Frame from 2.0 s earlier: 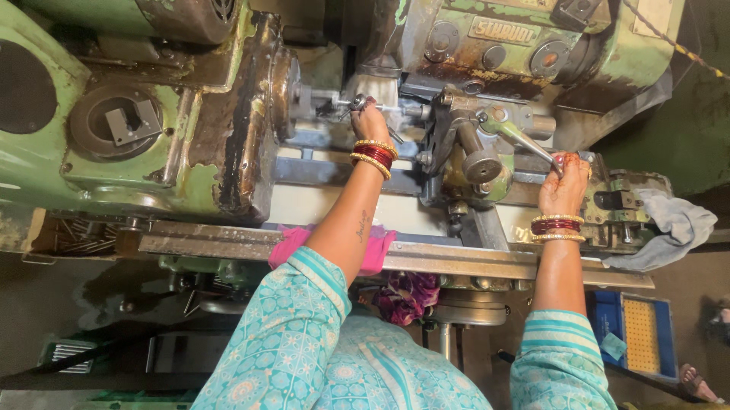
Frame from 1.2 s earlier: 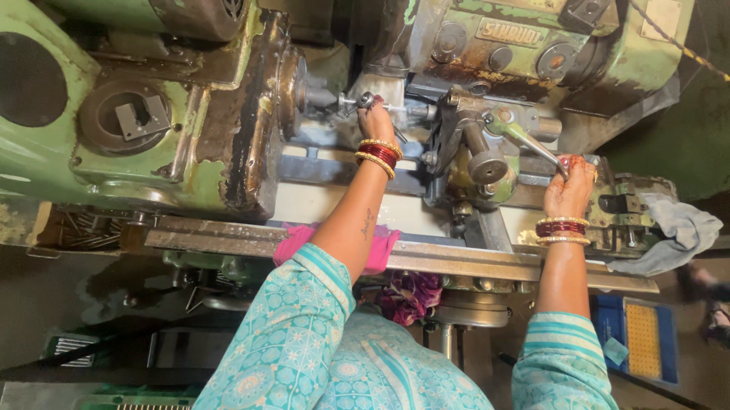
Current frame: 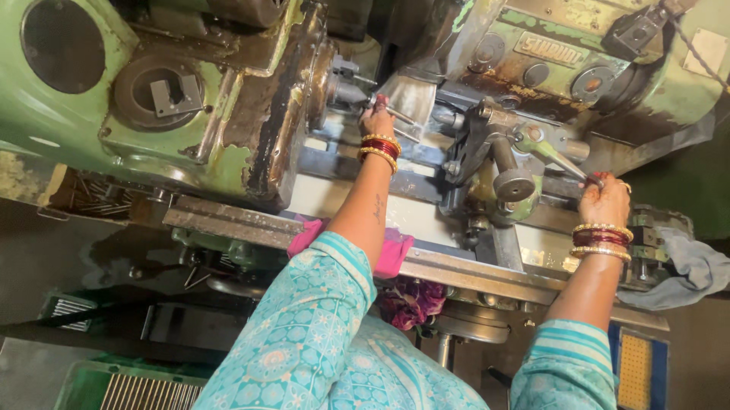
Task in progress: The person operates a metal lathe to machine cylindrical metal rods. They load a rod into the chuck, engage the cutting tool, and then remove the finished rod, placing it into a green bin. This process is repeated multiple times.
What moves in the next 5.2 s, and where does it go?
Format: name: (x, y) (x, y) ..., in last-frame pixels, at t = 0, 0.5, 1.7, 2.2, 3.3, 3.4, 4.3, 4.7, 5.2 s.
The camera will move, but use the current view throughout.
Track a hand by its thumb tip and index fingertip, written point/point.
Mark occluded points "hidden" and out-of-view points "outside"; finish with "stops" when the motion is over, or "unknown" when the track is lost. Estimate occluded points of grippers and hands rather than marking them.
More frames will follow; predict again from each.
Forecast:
steel rod: (399, 132) (399, 124) hidden (164, 340) (187, 352) (189, 354) (145, 337) (172, 333) (131, 363)
metal drive dog clamp: (356, 110) hidden hidden (155, 306) (162, 315) (162, 315) (103, 310) (140, 307) (97, 336)
flat U-shaped snap gauge: (176, 97) (176, 97) (176, 97) (176, 97) (198, 348) (194, 352) (255, 303) (205, 354) (165, 152)
left hand: (383, 99)/(386, 105) (381, 92)/(387, 98) (362, 196)/(341, 173) (161, 314)/(156, 311) (172, 316)/(192, 313) (174, 315)/(195, 312) (120, 313)/(143, 301) (160, 313)/(188, 304) (108, 339)/(111, 340)
right hand: (593, 189)/(592, 181) (567, 203)/(576, 195) (629, 336)/(627, 328) (226, 179)/(213, 143) (207, 350)/(192, 345) (201, 355)/(188, 352) (259, 313)/(251, 306) (214, 358)/(201, 351) (193, 164)/(152, 145)

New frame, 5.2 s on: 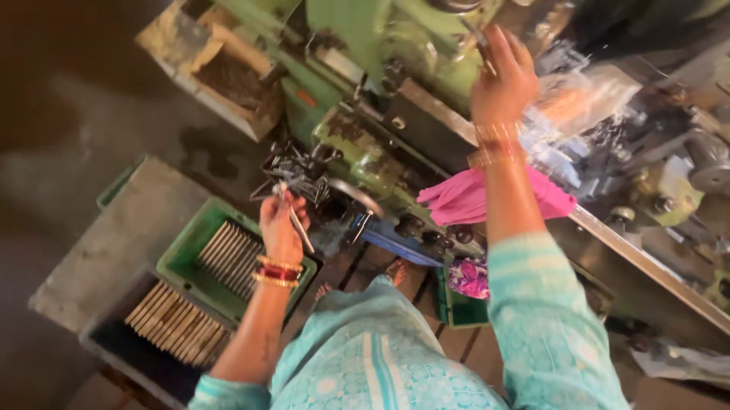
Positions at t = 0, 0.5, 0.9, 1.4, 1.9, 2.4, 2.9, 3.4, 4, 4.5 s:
steel rod: (297, 224) (289, 245) (321, 229) (321, 230) hidden hidden hidden (410, 248) (323, 255) hidden
metal drive dog clamp: (281, 189) (283, 212) (317, 196) (317, 196) (377, 220) (394, 230) (404, 232) (412, 246) (542, 224) (557, 235)
silver feed handwheel with handle: (543, 322) (543, 322) (553, 312) (552, 317) (560, 318) stops
left hand: (286, 197)/(284, 199) (284, 210)/(288, 210) (328, 193)/(324, 204) (328, 191)/(325, 201) (390, 222)/(377, 210) (395, 233)/(392, 218) (403, 241)/(399, 220) (424, 241)/(404, 230) (329, 256)/(330, 249) (267, 331)/(269, 329)
right hand: (491, 68)/(489, 36) (478, 239)/(481, 221) (572, 309)/(576, 333) (569, 331)/(571, 330) (447, 262)/(448, 259) (406, 233)/(400, 230) (417, 230)/(414, 232) (432, 240)/(428, 241) (547, 237)/(552, 235) (567, 242)/(563, 247)

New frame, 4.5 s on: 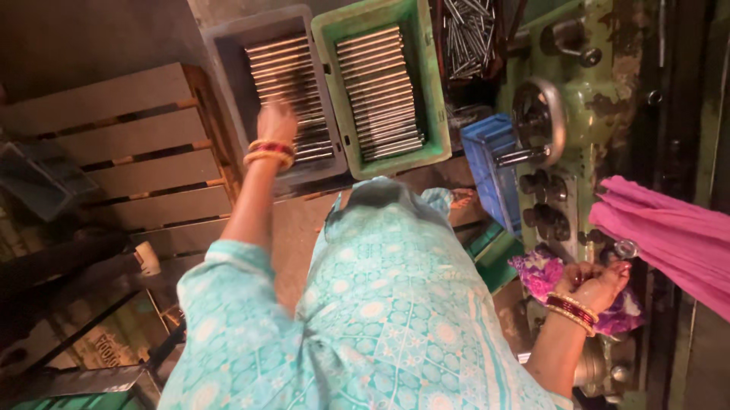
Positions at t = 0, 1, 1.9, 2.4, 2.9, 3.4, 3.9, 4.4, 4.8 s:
steel rod: hidden (373, 75) outside outside outside outside outside outside outside
metal drive dog clamp: (625, 248) (585, 218) outside outside outside outside outside outside outside
left hand: (279, 120)/(282, 119) (377, 38)/(380, 52) (594, 166)/(613, 141) (624, 222)/(624, 203) outside outside outside outside outside
right hand: (627, 261)/(618, 261) (571, 225)/(562, 223) (571, 164)/(564, 159) (601, 201)/(569, 222) outside outside outside outside outside

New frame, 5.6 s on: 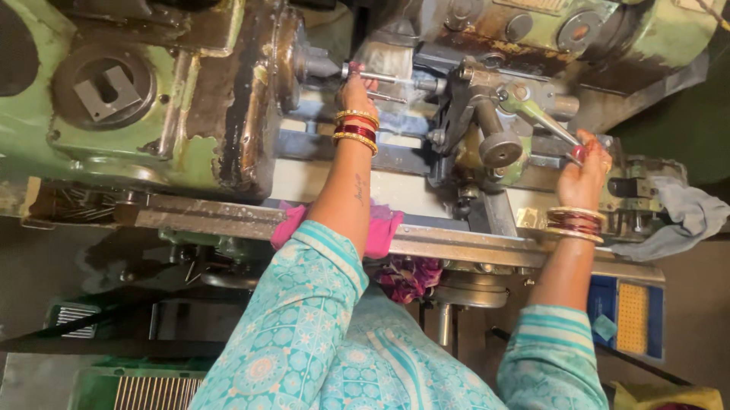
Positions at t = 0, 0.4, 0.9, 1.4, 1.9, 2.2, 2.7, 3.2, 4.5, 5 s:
steel rod: (379, 96) (365, 114) (326, 166) (170, 340) outside outside (185, 404) hidden hidden hidden
steel rod: hidden hidden hidden hidden hidden hidden hidden hidden (241, 315) (250, 347)
metal drive dog clamp: hidden hidden (339, 157) (186, 335) outside outside (228, 322) (312, 294) (210, 344) (187, 379)
tailstock lever with black knob: (545, 120) (583, 136) stops
left hand: (354, 65)/(363, 67) (392, 104)/(380, 101) (345, 153)/(318, 122) (216, 295)/(202, 291) (202, 335)/(184, 323) (225, 357)/(220, 346) (249, 337)/(242, 333) (222, 401)/(227, 397) (244, 330)/(234, 308) (250, 313)/(250, 297)
right hand: (582, 168)/(585, 141) (684, 280)/(667, 279) (540, 260)/(544, 257) (298, 282)/(295, 285) (227, 299)/(226, 309) (243, 339)/(248, 346) (310, 263)/(307, 260) (384, 239)/(391, 241) (290, 283)/(290, 292) (283, 288)/(283, 295)

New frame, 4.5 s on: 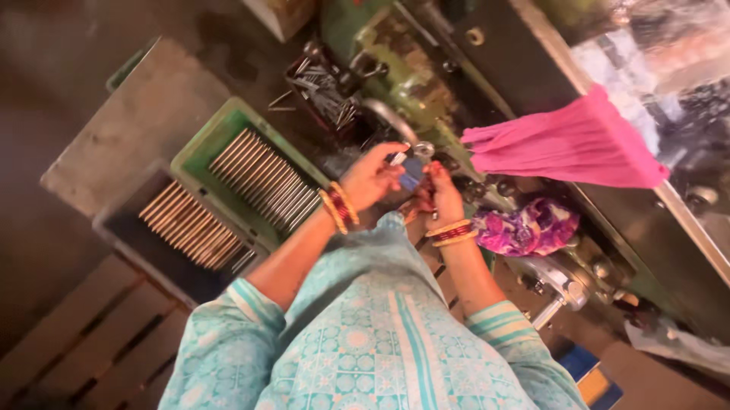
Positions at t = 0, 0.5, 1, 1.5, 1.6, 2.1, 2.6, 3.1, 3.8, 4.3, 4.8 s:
steel rod: (397, 159) (398, 190) (433, 166) (368, 165) (351, 157) (332, 169) (322, 170) (323, 176) (362, 176) (566, 180) (637, 78)
metal drive dog clamp: (424, 150) (420, 152) (427, 165) (403, 182) (367, 159) (332, 169) (322, 170) (323, 176) (362, 176) (567, 181) (649, 39)
left hand: (388, 175)/(397, 149) (422, 160)/(425, 147) (447, 174)/(433, 163) (418, 180)/(396, 173) (391, 158)/(365, 156) (354, 164)/(327, 173) (346, 163)/(319, 174) (347, 169)/(320, 180) (386, 172)/(359, 179) (595, 179)/(568, 171) (675, 45)/(655, 58)
right hand: (438, 165)/(431, 172) (450, 160)/(440, 168) (438, 168)/(425, 197) (453, 190)/(445, 191) (467, 201)/(463, 197) (474, 215)/(473, 210) (463, 216)/(461, 214) (456, 217)/(452, 215) (457, 215)/(455, 213) (642, 201)/(633, 193) outside

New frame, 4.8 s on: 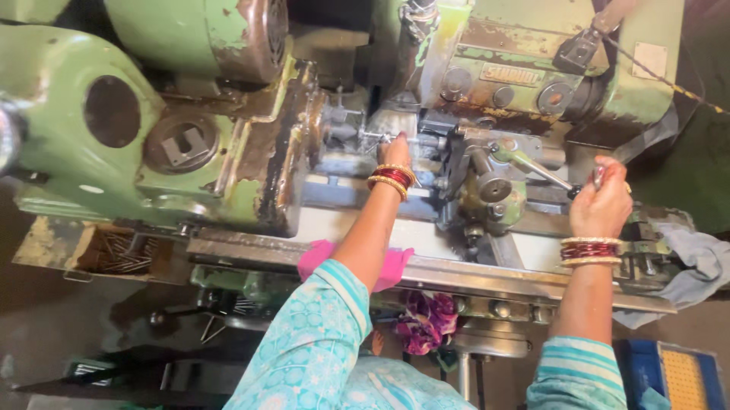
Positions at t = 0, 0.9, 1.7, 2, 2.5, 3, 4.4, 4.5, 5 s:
steel rod: (401, 139) (401, 139) (401, 139) (401, 139) (401, 139) (401, 139) (364, 149) (388, 164) (391, 160)
steel rod: (401, 163) (402, 153) (396, 152) (397, 153) (398, 155) (400, 154) (397, 145) stops
metal drive dog clamp: (363, 137) (363, 137) (363, 137) (363, 137) (363, 137) (363, 137) (339, 148) (352, 150) (356, 151)
metal drive dog clamp: (386, 139) (382, 132) (378, 132) (379, 133) (380, 133) (381, 134) (372, 135) stops
left hand: (402, 134)/(402, 145) (390, 129)/(393, 135) (389, 129)/(388, 133) (389, 130)/(388, 133) (390, 131)/(388, 133) (390, 130)/(389, 132) (380, 129)/(384, 135) (379, 132)/(384, 140) (375, 137)/(381, 140)
right hand: (592, 185)/(594, 167) (567, 201)/(565, 181) (566, 204)/(565, 182) (567, 201)/(566, 183) (567, 202)/(565, 184) (567, 200)/(565, 183) (561, 199)/(568, 194) (568, 192)/(574, 186) (577, 189)/(577, 183)

